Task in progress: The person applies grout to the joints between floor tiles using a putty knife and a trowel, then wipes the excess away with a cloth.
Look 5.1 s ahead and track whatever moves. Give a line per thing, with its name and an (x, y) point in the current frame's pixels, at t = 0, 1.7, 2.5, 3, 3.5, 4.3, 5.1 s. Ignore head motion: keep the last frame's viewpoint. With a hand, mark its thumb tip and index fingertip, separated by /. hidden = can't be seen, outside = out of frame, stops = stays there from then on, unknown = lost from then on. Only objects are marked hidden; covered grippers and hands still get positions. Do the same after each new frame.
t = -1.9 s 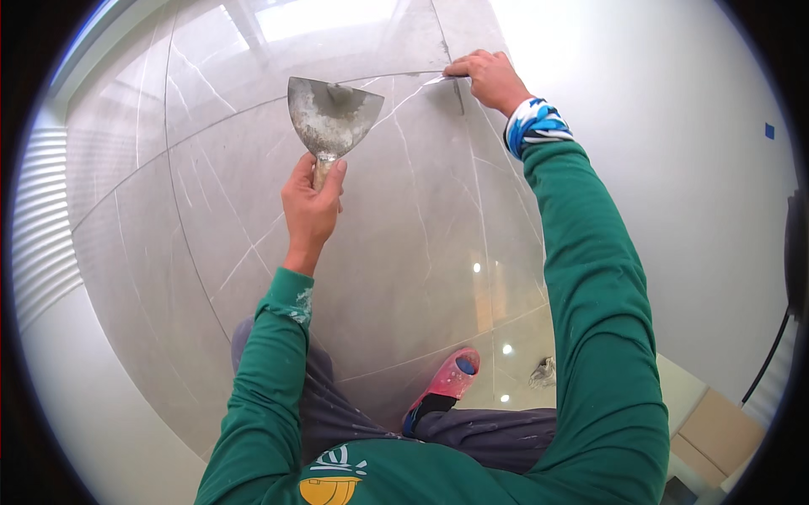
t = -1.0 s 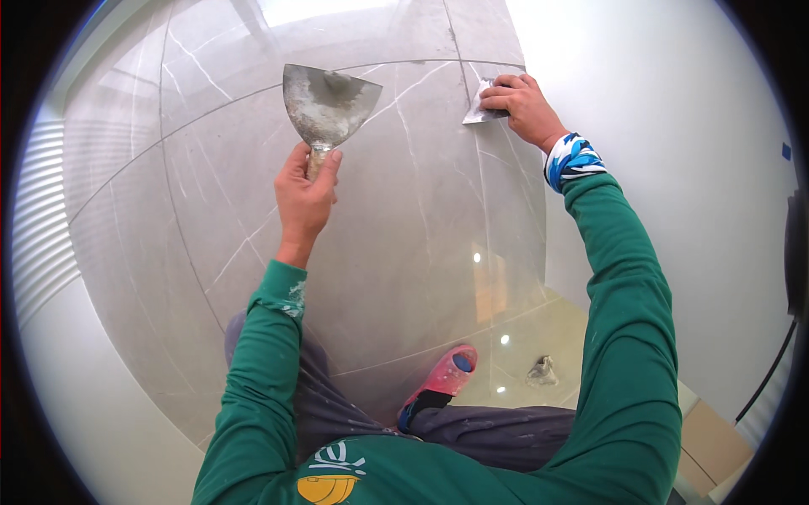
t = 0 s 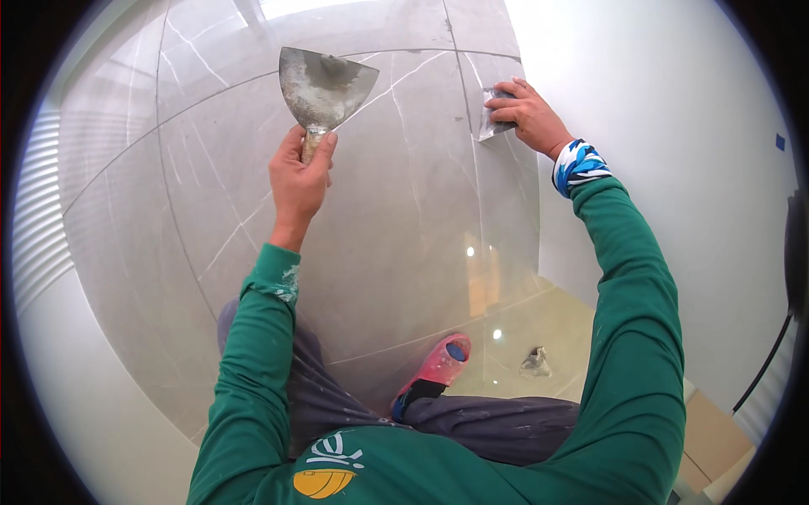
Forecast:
wide putty knife with wooden handle: (322, 100) (328, 107) (321, 107) (370, 200) (480, 329) (536, 376) (551, 388)
small rectangular metal scraper blade: (498, 114) (499, 197) (459, 130) (501, 241) (524, 313) (594, 402) (576, 396)
left hand: (334, 134)/(329, 129) (336, 142)/(331, 137) (330, 142)/(325, 134) (366, 231)/(364, 229) (462, 358)/(459, 342) (516, 400)/(525, 389) (540, 397)/(558, 389)
right hand: (510, 115)/(492, 117) (514, 202)/(497, 205) (484, 132)/(466, 130) (508, 269)/(501, 246) (539, 318)/(543, 314) (592, 406)/(591, 403) (577, 400)/(575, 391)

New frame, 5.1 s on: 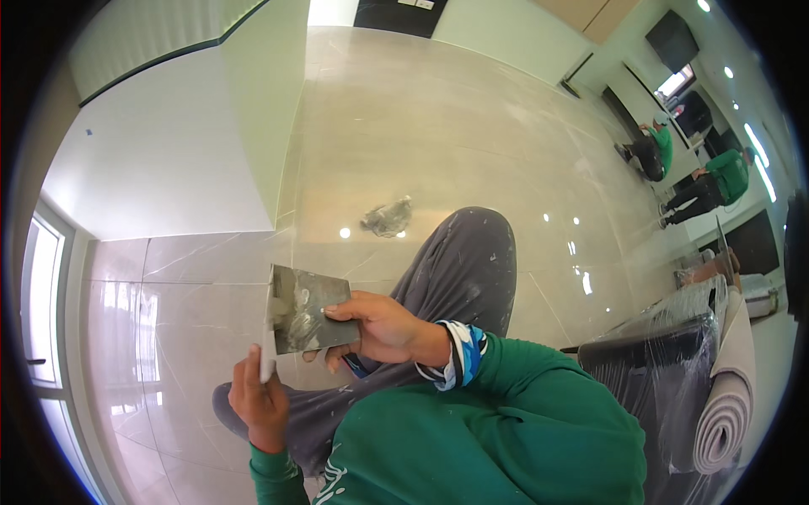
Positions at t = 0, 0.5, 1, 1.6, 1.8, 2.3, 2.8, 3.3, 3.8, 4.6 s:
wide putty knife with wooden handle: (268, 343) (260, 343) (217, 327) (259, 374) (170, 345) (160, 333) (151, 327) (157, 332) stops
small rectangular metal scraper blade: (313, 311) (291, 272) (330, 259) (286, 323) (284, 283) (281, 303) (272, 296) (272, 308) (260, 303) (233, 305)
left hand: (265, 366)/(252, 345) (254, 371)/(265, 359) (241, 378)/(239, 361) (257, 399)/(244, 384) (191, 358)/(190, 356) (176, 335)/(178, 333) (169, 330)/(172, 330) (173, 335)/(177, 335) stops
right hand: (331, 308)/(305, 307) (344, 288)/(305, 254) (349, 290)/(320, 267) (298, 315)/(283, 329) (291, 281)/(285, 282) (295, 305)/(289, 300) (289, 302)/(281, 296) (282, 315)/(276, 310) (270, 306)/(267, 303) (244, 313)/(244, 311)

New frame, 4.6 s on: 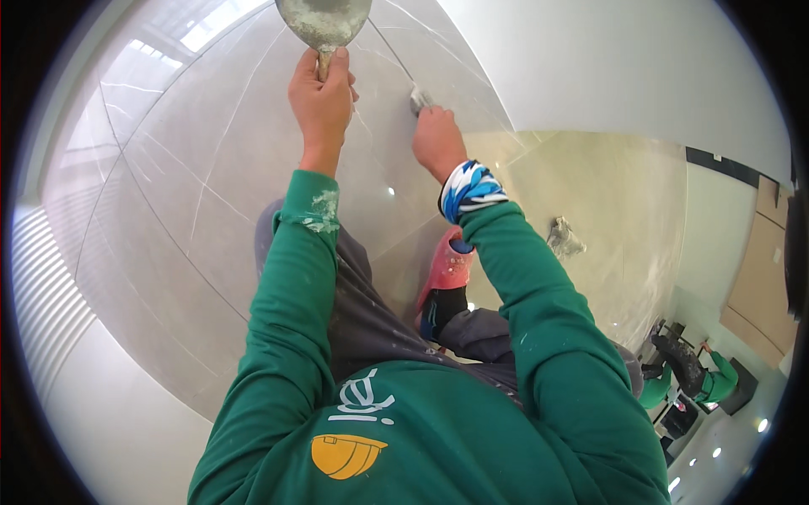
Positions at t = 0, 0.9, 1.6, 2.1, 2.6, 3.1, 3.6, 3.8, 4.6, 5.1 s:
wide putty knife with wooden handle: (325, 23) (324, 24) (418, 46) (381, 23) (349, 42) (358, 48) (355, 58) (363, 46) (505, 118) (490, 161)
small rectangular metal scraper blade: (421, 101) (411, 78) (510, 8) (453, 63) (419, 117) (441, 117) (477, 193) (485, 184) (583, 181) (524, 219)
left hand: (346, 49)/(346, 56) (341, 48)/(343, 54) (383, 71)/(392, 83) (350, 61)/(363, 69) (342, 56)/(354, 64) (344, 52)/(361, 52) (341, 54)/(359, 52) (352, 57)/(364, 61) (474, 153)/(480, 155) (504, 234)/(492, 197)
right hand: (422, 123)/(422, 119) (416, 96)/(416, 97) (515, 34)/(509, 3) (490, 78)/(448, 60) (437, 119)/(421, 114) (462, 120)/(441, 113) (493, 200)/(475, 189) (506, 195)/(488, 181) (590, 205)/(589, 168) (540, 283)/(538, 237)

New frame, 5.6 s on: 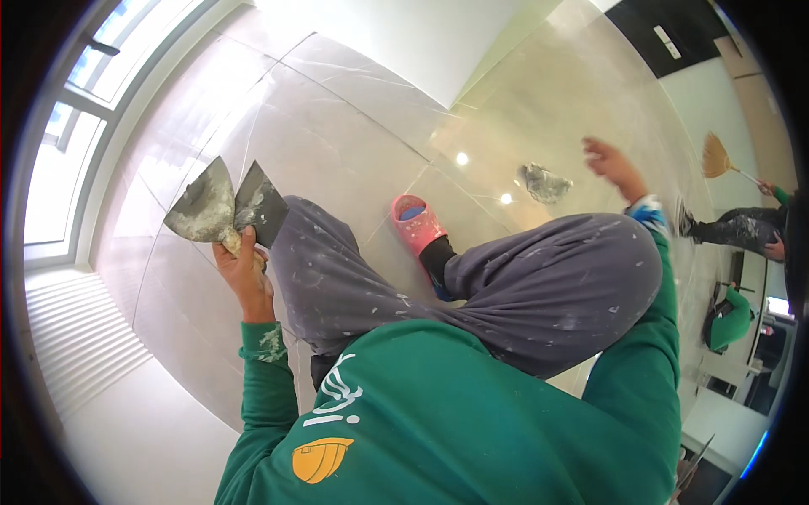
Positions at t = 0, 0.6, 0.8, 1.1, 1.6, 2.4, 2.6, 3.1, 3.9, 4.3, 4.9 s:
wide putty knife with wooden handle: (210, 211) (208, 296) (225, 414) (228, 411) (216, 441) (166, 236) (190, 233) stops
small rectangular metal scraper blade: (259, 205) (249, 277) (248, 378) (256, 383) (230, 406) (202, 226) (218, 231) stops
crumpled gray cloth: (545, 183) hidden hidden hidden (530, 120) (518, 89) (522, 78) (440, 76) (291, 323) (163, 412) (153, 420)
left hand: (251, 228)/(235, 223) (252, 290)/(236, 296) (256, 385)/(246, 398) (261, 396)/(250, 409) (234, 417)/(239, 433) (201, 227)/(185, 241) (215, 276)/(193, 296) (280, 454)/(266, 470) stops
right hand: (589, 170)/(585, 143) (510, 181)/(507, 161) (519, 178)/(513, 161) (526, 174)/(518, 160) (532, 117)/(516, 110) (519, 76)/(503, 73) (515, 67)/(500, 68) (430, 57)/(406, 68) (301, 322)/(289, 323) (173, 416)/(166, 414) (170, 424)/(165, 422)

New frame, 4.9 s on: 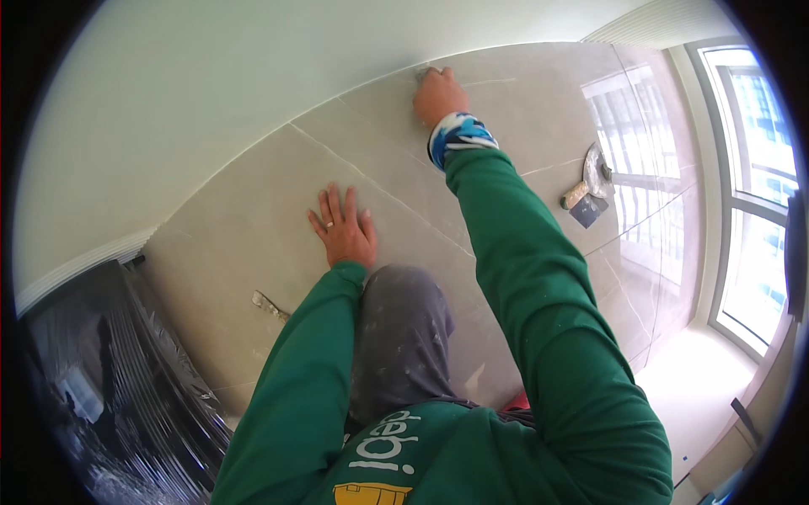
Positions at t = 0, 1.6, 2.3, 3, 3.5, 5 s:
crumpled gray cloth: (429, 74) (510, 262) (473, 277) (512, 299) (488, 340) (560, 386)
left hand: (364, 219)/(349, 194) (372, 271)/(353, 250) (357, 218)/(335, 196) (373, 257)/(346, 236) (365, 281)/(339, 262) (374, 281)/(349, 264)
right hand: (427, 97)/(427, 89) (502, 277)/(510, 249) (475, 295)/(477, 265) (498, 318)/(516, 295) (485, 357)/(500, 336) (546, 397)/(561, 386)

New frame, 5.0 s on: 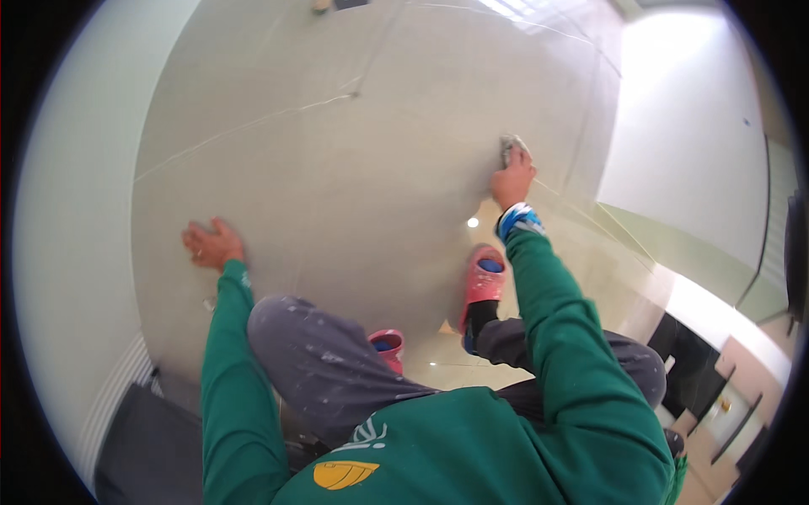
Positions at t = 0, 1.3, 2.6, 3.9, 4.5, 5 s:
wide putty knife with wooden handle: (322, 4) (322, 4) (322, 4) outside (213, 162) (327, 469)
small rectangular metal scraper blade: (351, 4) (351, 4) (351, 4) (351, 4) (351, 4) (250, 101)
crumpled gray cloth: (513, 151) (387, 218) (612, 300) (504, 60) stops
left hand: (212, 217)/(187, 223) (225, 217)/(199, 223) (173, 255)/(148, 260) (242, 216)/(246, 213) (191, 168)/(194, 158) outside
right hand: (500, 171)/(506, 148) (394, 233)/(379, 210) (621, 326)/(617, 294) outside (240, 133)/(246, 107) (227, 139)/(257, 80)

